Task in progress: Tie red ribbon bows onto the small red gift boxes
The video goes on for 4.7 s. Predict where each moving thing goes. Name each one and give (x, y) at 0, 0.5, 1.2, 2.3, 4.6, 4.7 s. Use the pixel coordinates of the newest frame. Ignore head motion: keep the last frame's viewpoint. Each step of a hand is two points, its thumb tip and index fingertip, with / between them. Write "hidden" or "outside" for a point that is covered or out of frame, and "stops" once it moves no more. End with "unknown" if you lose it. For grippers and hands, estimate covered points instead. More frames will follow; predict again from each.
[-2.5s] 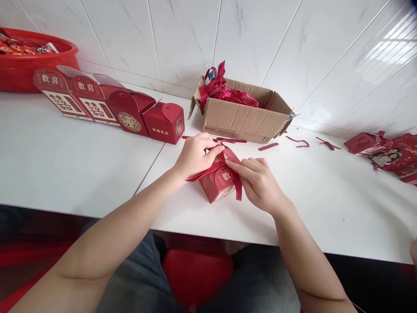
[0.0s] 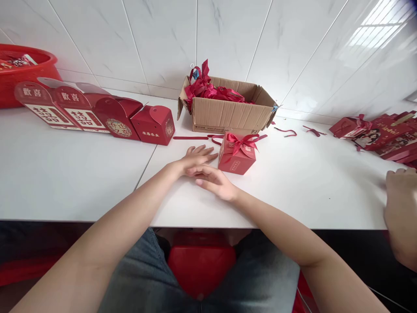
small red gift box: (154, 125) (154, 125) (154, 125) (189, 134) (211, 149) (210, 148)
red satin ribbon: hidden hidden hidden hidden (274, 167) (247, 183)
left hand: (211, 174)/(218, 156) (215, 178)/(216, 155) (216, 178)/(217, 157) (187, 141)/(172, 120) (210, 157)/(202, 129) (211, 156)/(200, 129)
right hand: (199, 181)/(193, 177) (255, 139)/(251, 138) (260, 144)/(263, 138) (238, 112)/(235, 103) (285, 157)/(282, 136) (250, 160)/(238, 148)

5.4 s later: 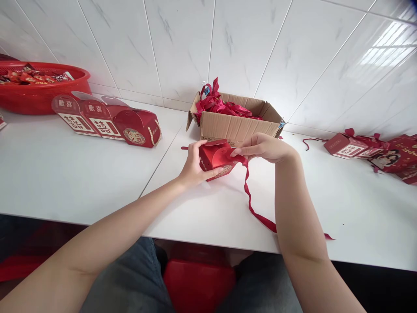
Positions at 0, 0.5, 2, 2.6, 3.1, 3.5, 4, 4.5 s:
small red gift box: (217, 160) (219, 159) (218, 161) (219, 162) (220, 163) (221, 164) (224, 166) (224, 167)
red satin ribbon: (250, 200) (249, 200) (253, 196) (238, 174) (249, 144) (234, 162) (230, 169) (230, 170)
left hand: (221, 171)/(207, 143) (223, 174)/(210, 144) (221, 172)/(210, 144) (221, 173)/(210, 145) (220, 173)/(210, 150) (221, 174)/(213, 141) (224, 180)/(218, 143) (223, 181)/(219, 143)
right hand: (235, 153)/(233, 158) (230, 155)/(231, 151) (229, 155)/(229, 157) (251, 125)/(245, 131) (328, 86)/(312, 97) (224, 135)/(227, 138) (220, 136)/(234, 136) (217, 137)/(230, 134)

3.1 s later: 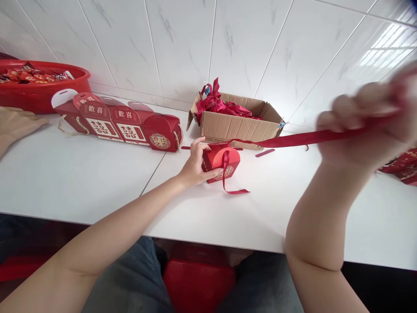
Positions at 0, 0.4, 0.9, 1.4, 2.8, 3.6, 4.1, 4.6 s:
small red gift box: (221, 163) (222, 164) (225, 166) (225, 167) (225, 168) (230, 174) stops
red satin ribbon: (251, 143) (235, 161) (231, 168) (231, 169) (230, 154) (241, 162) stops
left hand: (221, 172)/(211, 149) (222, 174)/(214, 141) (225, 179)/(219, 143) stops
right hand: (330, 85)/(314, 97) (225, 135)/(228, 137) (221, 136)/(235, 136) (218, 137)/(231, 134) (332, 97)/(336, 72) (254, 166)/(252, 188) (252, 170)/(251, 186) (249, 171)/(248, 189)

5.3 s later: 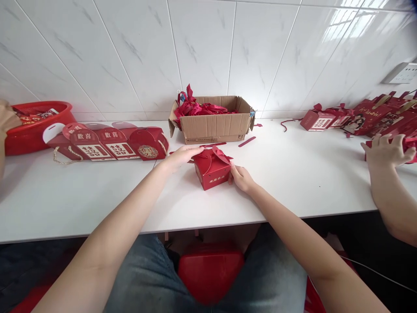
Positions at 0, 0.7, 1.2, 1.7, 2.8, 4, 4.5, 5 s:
small red gift box: (212, 169) (208, 171) (201, 169) (191, 161) (206, 159) (186, 163) (180, 163) (188, 162)
red satin ribbon: (217, 154) (197, 149) (191, 147) (187, 140) (207, 144) (187, 141) (181, 143) (190, 146)
left hand: (206, 146)/(209, 151) (169, 82)/(180, 78) (136, 72)/(153, 74) (163, 81)/(181, 94) (204, 112)/(208, 111) (177, 81)/(173, 77) (159, 70)/(150, 62) (173, 76)/(167, 67)
right hand: (229, 161)/(231, 181) (227, 162)/(231, 183) (224, 132)/(222, 140) (208, 91)/(214, 113) (285, 43)/(251, 57) (218, 77)/(213, 81) (207, 81)/(204, 86) (202, 86)/(199, 92)

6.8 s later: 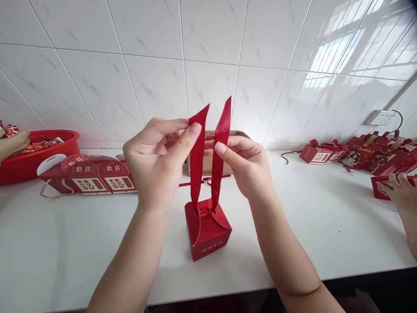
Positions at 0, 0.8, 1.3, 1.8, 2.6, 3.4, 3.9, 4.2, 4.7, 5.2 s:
small red gift box: (207, 230) (224, 220) (218, 217) (217, 218) (207, 218) (209, 220) (207, 220) (206, 220) (209, 219) (209, 217)
red satin ribbon: (205, 206) (223, 192) (219, 192) (220, 192) (210, 192) (210, 196) (207, 194) (209, 185) (215, 174) (215, 160)
left hand: (199, 128)/(196, 127) (225, 152)/(219, 155) (221, 147)/(218, 152) (221, 146)/(216, 149) (212, 141)/(210, 142) (205, 138)/(202, 135) (218, 146)/(214, 143) (216, 145)/(214, 139) (219, 160)/(220, 156) (211, 146)/(207, 163)
right hand: (217, 147)/(215, 147) (224, 140)/(226, 143) (223, 140)/(225, 144) (222, 141)/(224, 144) (231, 135)/(226, 136) (233, 135)/(225, 136) (211, 154)/(205, 159) (209, 153)/(206, 159) (222, 138)/(212, 153) (224, 142)/(227, 161)

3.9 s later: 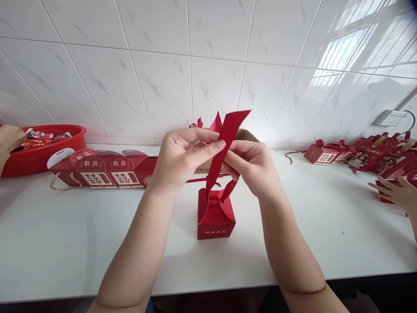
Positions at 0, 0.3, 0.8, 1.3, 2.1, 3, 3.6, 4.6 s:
red satin ribbon: (216, 190) (217, 180) (223, 170) (223, 156) (222, 175) (216, 201) (216, 206) (221, 205)
left hand: (228, 142)/(223, 139) (225, 141)/(224, 134) (227, 156)/(229, 152) (220, 141)/(215, 159) (195, 155)/(199, 163) (211, 200)/(210, 199) (206, 203)/(201, 209) (212, 206)/(207, 211)
right hand: (221, 149)/(213, 155) (219, 148)/(214, 154) (232, 134)/(220, 149) (233, 138)/(235, 158) (249, 173)/(245, 187) (226, 204)/(222, 204) (233, 204)/(234, 212) (227, 197)/(226, 201)

